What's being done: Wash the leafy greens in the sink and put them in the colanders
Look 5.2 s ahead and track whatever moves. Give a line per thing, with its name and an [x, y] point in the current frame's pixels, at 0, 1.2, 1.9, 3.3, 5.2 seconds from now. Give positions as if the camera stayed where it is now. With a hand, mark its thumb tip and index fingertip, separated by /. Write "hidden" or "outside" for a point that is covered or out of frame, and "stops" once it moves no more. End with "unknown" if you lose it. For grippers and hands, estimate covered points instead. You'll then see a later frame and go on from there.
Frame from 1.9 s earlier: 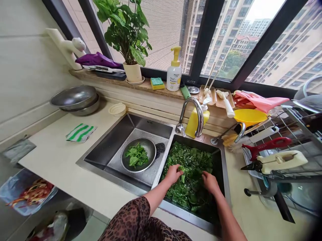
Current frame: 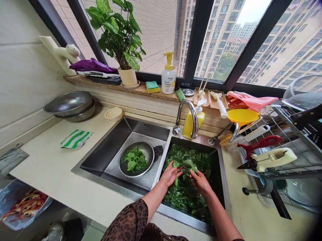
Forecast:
bunch of leafy greens: [185, 167] [186, 169] [184, 168] [185, 177] [185, 168]
left hand: [179, 167]/[176, 161] [180, 173]/[181, 172] [176, 164]/[175, 163] [182, 175]/[183, 175] [177, 177]/[178, 172]
right hand: [190, 170]/[191, 173] [191, 173]/[190, 176] [187, 175]/[189, 178] [185, 178]/[184, 178] [188, 171]/[188, 177]

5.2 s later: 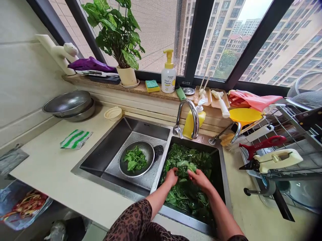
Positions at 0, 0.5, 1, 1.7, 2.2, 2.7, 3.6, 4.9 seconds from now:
bunch of leafy greens: [185, 168] [185, 185] [187, 176] [185, 171] [151, 157] [138, 158] stops
left hand: [177, 178]/[178, 172] [176, 185]/[179, 182] [177, 172]/[181, 168] [195, 177]/[195, 173] [160, 157]/[161, 156] [136, 155]/[131, 147] [183, 184]/[184, 181] [176, 176]/[182, 167]
right hand: [188, 172]/[188, 178] [193, 187]/[190, 186] [192, 180]/[192, 182] [190, 179]/[188, 181] [198, 176]/[196, 170] [186, 181]/[182, 179] [200, 171]/[201, 176] [194, 172]/[192, 168]

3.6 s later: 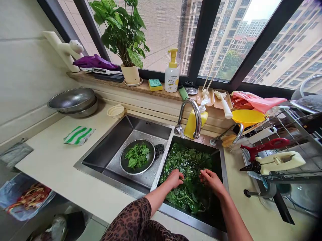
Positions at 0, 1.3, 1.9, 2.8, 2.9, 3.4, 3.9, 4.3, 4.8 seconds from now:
bunch of leafy greens: hidden [188, 170] [186, 168] [184, 174] [187, 172] [185, 169] [188, 181] [187, 174] [186, 181]
left hand: [183, 183]/[184, 180] [177, 175]/[183, 166] [179, 164]/[183, 164] [183, 176]/[185, 177] [184, 174]/[185, 172] [178, 172]/[181, 167] [185, 183]/[185, 182] [183, 172]/[182, 172] [180, 184]/[182, 185]
right hand: [201, 171]/[201, 176] [195, 171]/[193, 168] [194, 170]/[190, 166] [186, 168]/[184, 170] [190, 166]/[189, 169] [192, 168]/[191, 171] [192, 181]/[189, 180] [192, 176]/[191, 177] [191, 177]/[190, 181]

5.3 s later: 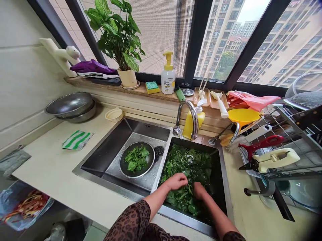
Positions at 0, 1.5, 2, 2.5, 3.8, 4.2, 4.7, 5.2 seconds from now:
bunch of leafy greens: [190, 185] [189, 184] [191, 177] [190, 183] [185, 184] [192, 175] [187, 178] [188, 178]
left hand: [187, 184]/[187, 186] [173, 169]/[175, 162] [173, 173]/[176, 168] [177, 170]/[179, 170] [176, 186]/[181, 185] [175, 171]/[179, 168] [180, 178]/[182, 179] [183, 173]/[184, 172]
right hand: [191, 188]/[190, 190] [198, 183]/[194, 184] [192, 173]/[190, 175] [192, 184]/[191, 188] [193, 183]/[189, 185] [196, 169]/[195, 172] [189, 183]/[192, 187] [187, 171]/[184, 175]

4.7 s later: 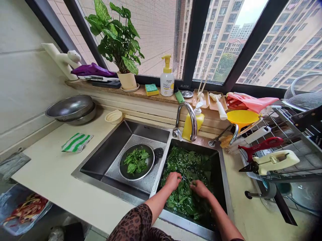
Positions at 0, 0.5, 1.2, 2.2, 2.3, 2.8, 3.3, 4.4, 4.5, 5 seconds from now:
bunch of leafy greens: [187, 181] [188, 180] hidden [191, 176] [184, 171] [138, 157] hidden [137, 163] stops
left hand: [180, 181]/[182, 181] [183, 175]/[184, 174] [178, 174]/[181, 172] [199, 189]/[191, 164] [190, 178]/[186, 163] [143, 160]/[138, 149] unknown
right hand: [189, 185]/[192, 190] [187, 173]/[184, 177] unknown

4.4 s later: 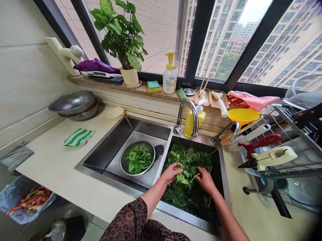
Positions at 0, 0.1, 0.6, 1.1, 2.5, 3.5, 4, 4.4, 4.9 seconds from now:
bunch of leafy greens: [185, 176] [186, 178] [186, 176] [187, 169] [184, 173] [182, 172] [184, 177] [190, 185] [184, 170]
left hand: [183, 170]/[183, 167] [183, 170]/[184, 168] [185, 172]/[186, 171] [186, 178]/[187, 171] [178, 164]/[176, 164] [181, 167]/[179, 169] [181, 166]/[180, 166] [177, 166]/[178, 162] [181, 170]/[180, 167]
right hand: [197, 176]/[195, 169] [195, 172]/[194, 168] [190, 170]/[189, 167] [189, 169]/[188, 170] [192, 166]/[195, 171] [185, 174]/[185, 177] [187, 173]/[186, 180] [189, 183]/[191, 186] [190, 165]/[189, 168]

